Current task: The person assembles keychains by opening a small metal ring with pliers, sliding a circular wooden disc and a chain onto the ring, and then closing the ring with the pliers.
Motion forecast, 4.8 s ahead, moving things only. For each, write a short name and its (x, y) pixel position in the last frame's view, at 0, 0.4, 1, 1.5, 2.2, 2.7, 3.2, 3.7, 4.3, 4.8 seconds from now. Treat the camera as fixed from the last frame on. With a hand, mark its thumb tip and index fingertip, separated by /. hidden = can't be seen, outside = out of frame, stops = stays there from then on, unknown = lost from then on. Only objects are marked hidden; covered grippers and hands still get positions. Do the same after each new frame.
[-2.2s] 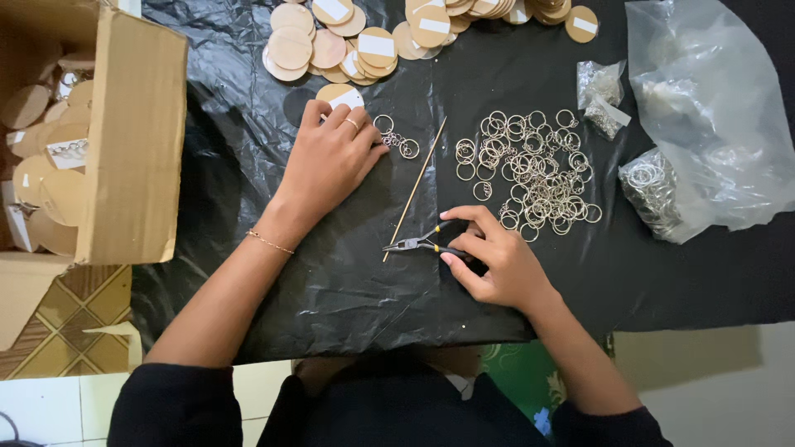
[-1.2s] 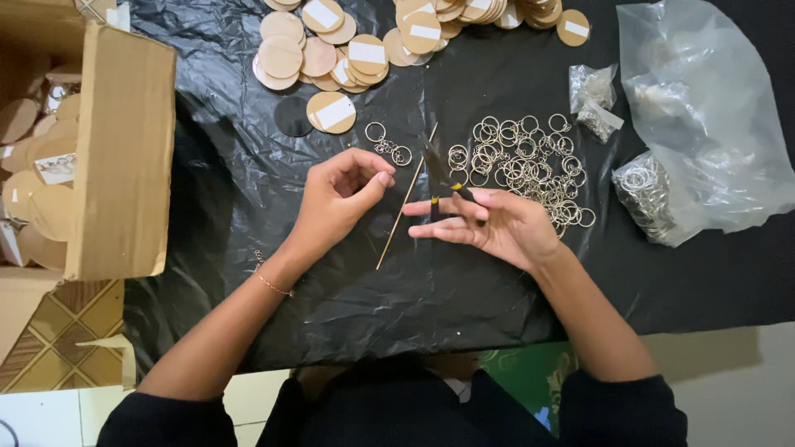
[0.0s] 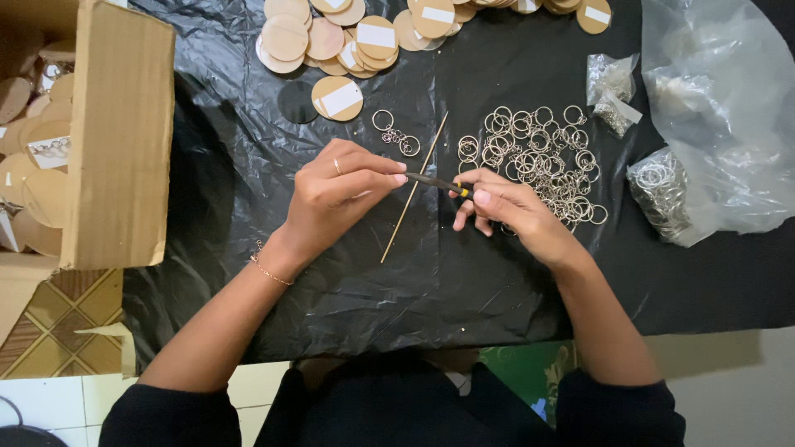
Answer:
black pliers with yellow trim: (448, 186) (448, 188) (449, 184) (449, 172) (449, 171) (449, 171) (453, 173) (453, 177) (459, 168) (460, 170)
small metal jump ring: (406, 175) (405, 178) (403, 174) (402, 165) (400, 163) (401, 164) (402, 172) (403, 176) (414, 159) (413, 158)
left hand: (392, 171)/(398, 186) (391, 169)/(398, 187) (393, 169)/(403, 164) (394, 171)/(397, 163) (393, 167)/(395, 160) (394, 167)/(400, 164) (396, 171)/(403, 172) (395, 172)/(401, 176) (352, 115)/(343, 85) (358, 112)/(349, 108)
right hand: (480, 197)/(486, 227) (476, 197)/(487, 230) (477, 196)/(473, 225) (472, 190)/(464, 202) (472, 188)/(467, 197) (473, 187)/(469, 195) (470, 190)/(482, 206) (468, 194)/(486, 209) (482, 187)/(490, 201) (483, 185)/(476, 198)

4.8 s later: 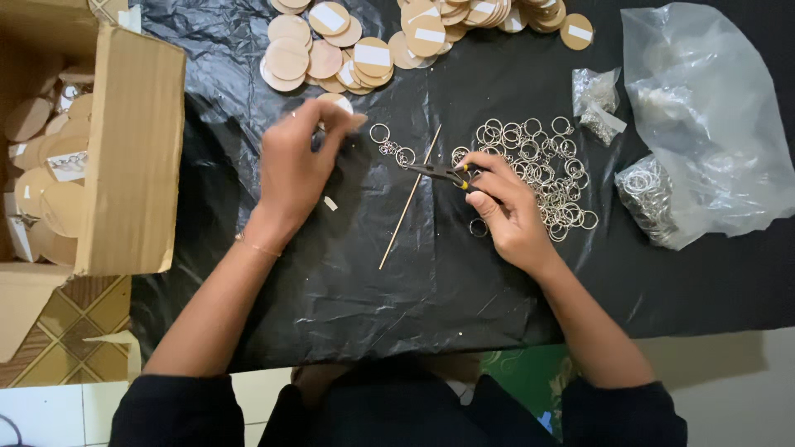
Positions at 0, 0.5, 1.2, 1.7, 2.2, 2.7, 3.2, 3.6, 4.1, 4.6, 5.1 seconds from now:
black pliers with yellow trim: (452, 176) (442, 183) (439, 206) (436, 212) (431, 215) (432, 227) (432, 214) (430, 212) (438, 205) (428, 178) (425, 180)
round wooden disc with white label: (333, 114) (382, 169) (386, 193) (385, 191) (384, 192) (382, 199) (378, 183) (378, 180) (376, 177) (361, 163) (358, 164)
small metal jump ring: (407, 166) (406, 176) (402, 207) (401, 208) (397, 211) (397, 221) (398, 198) (397, 192) (397, 188) (386, 170) (384, 172)
left hand: (355, 124)/(347, 120) (379, 161)/(381, 155) (382, 178)/(401, 177) (387, 182)/(402, 176) (390, 188)/(404, 180) (395, 197)/(406, 187) (387, 174)/(399, 160) (389, 168)/(400, 155) (386, 164)/(395, 150) (374, 152)/(376, 137) (370, 156)/(374, 142)
right hand: (474, 190)/(468, 203) (475, 192)/(472, 223) (465, 204)/(470, 239) (459, 204)/(439, 227) (452, 201)/(467, 232) (456, 215)/(472, 236) (461, 201)/(440, 235) (462, 202)/(481, 238) (463, 201)/(429, 234) (448, 203)/(456, 202) (446, 205)/(456, 211)

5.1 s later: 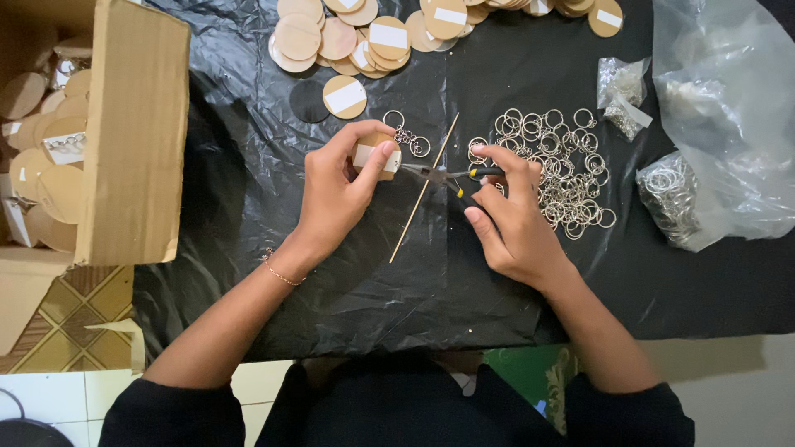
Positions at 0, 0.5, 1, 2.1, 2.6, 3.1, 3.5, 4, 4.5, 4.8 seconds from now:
black pliers with yellow trim: (447, 176) (445, 175) (448, 175) (460, 173) (461, 170) (428, 211) (430, 219) stops
round wooden disc with white label: (376, 156) (376, 157) (379, 158) (394, 169) (379, 159) (374, 150) (392, 164) (403, 182) (419, 200) (422, 202)
metal key ring with chain: hidden hidden hidden hidden hidden hidden hidden (514, 163) (475, 195) (471, 198)
small metal jump ring: (402, 165) (402, 165) (404, 165) (416, 157) (406, 153) (412, 156) (416, 158) (430, 179) (444, 198) (448, 202)
left hand: (388, 147)/(393, 132) (391, 147)/(396, 130) (390, 145)/(395, 130) (409, 165)/(415, 162) (397, 152)/(397, 156) (399, 144)/(393, 139) (415, 161)/(410, 154) (423, 186)/(416, 178) (436, 203)/(435, 198) (440, 207)/(438, 202)
right hand: (468, 202)/(477, 209) (469, 204)/(477, 208) (471, 202)/(480, 208) (486, 202)/(482, 219) (480, 200)/(483, 215) (431, 234)/(450, 223) (505, 160)/(513, 142) (528, 151)/(523, 146) (494, 188)/(486, 182) (486, 193)/(479, 188)

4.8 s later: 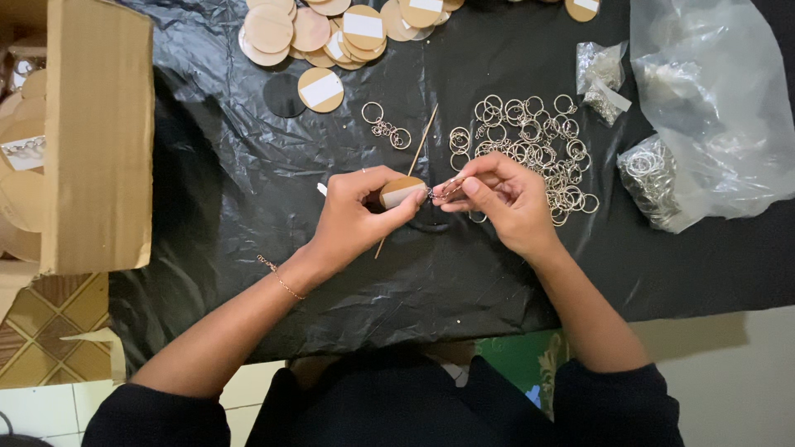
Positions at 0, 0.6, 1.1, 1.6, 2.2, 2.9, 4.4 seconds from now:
black pliers with yellow trim: (416, 210) (416, 210) (416, 210) (415, 218) (463, 171) (451, 165) (447, 173)
round wooden disc with white label: (402, 192) (402, 192) (391, 181) (363, 151) (358, 152) (378, 169) (381, 173)
metal key ring with chain: (452, 186) (451, 186) (416, 182) (404, 174) (388, 164) (408, 182) (405, 193)
small metal jump ring: (429, 191) (428, 191) (415, 177) hidden hidden (407, 169) (407, 179)
left hand: (421, 197)/(419, 192) (420, 198)/(415, 192) (412, 186)/(409, 177) (384, 146)/(377, 144) (384, 148)/(379, 142) (401, 171)/(394, 167) (403, 184)/(399, 180)
right hand: (467, 181)/(460, 176) (468, 177)/(460, 172) (454, 177)/(460, 156) (430, 241)/(449, 232) (461, 194)/(444, 213) (449, 179)/(460, 172) (453, 181)/(463, 183)

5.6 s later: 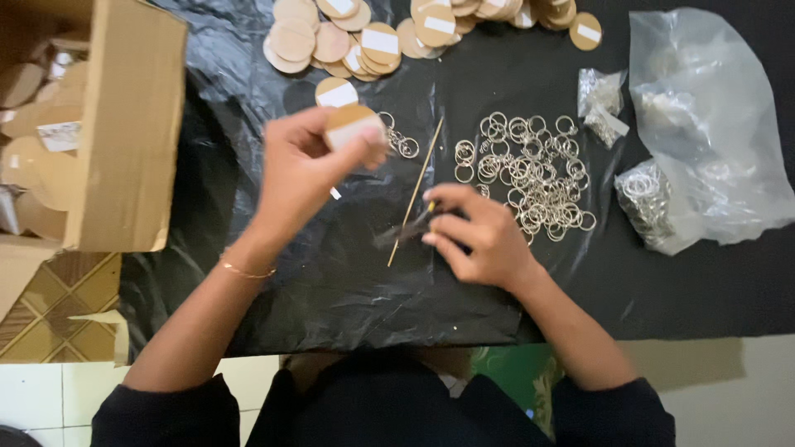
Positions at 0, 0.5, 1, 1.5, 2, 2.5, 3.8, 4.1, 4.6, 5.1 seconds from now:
black pliers with yellow trim: (417, 227) (394, 256) (391, 258) (391, 258) (396, 259) (397, 254) (435, 181) stops
round wooden disc with white label: (354, 129) outside outside (42, 29) stops
small metal jump ring: hidden hidden hidden hidden hidden (367, 146) (397, 171) (397, 174) (396, 177) (397, 182)
left hand: (380, 135)/(373, 126) outside (11, 130)/outside (3, 168)/(3, 89) (354, 153)/(370, 145) (368, 153)/(373, 127) (389, 171)/(392, 144) (388, 175)/(397, 144) (390, 176)/(398, 141) (383, 183)/(403, 150)
right hand: (423, 234)/(435, 232) (407, 264)/(414, 260) (402, 265)/(412, 262) (404, 266)/(413, 264) (404, 267)/(415, 262) (411, 259)/(421, 254) (443, 192)/(448, 198) stops

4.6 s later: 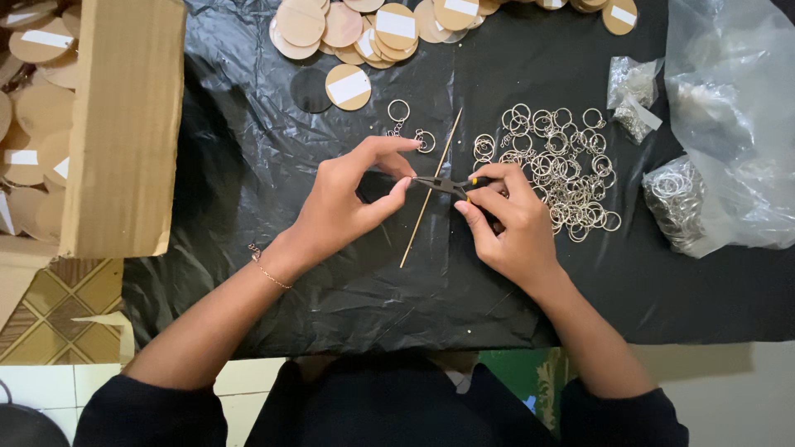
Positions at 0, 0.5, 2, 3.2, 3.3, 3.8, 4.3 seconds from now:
left hand: (407, 181)/(418, 145) (400, 187)/(422, 153) (406, 184)/(401, 149) (413, 179)/(371, 161) (415, 178)/(373, 161) (411, 179)/(373, 165) (415, 186)/(367, 172)

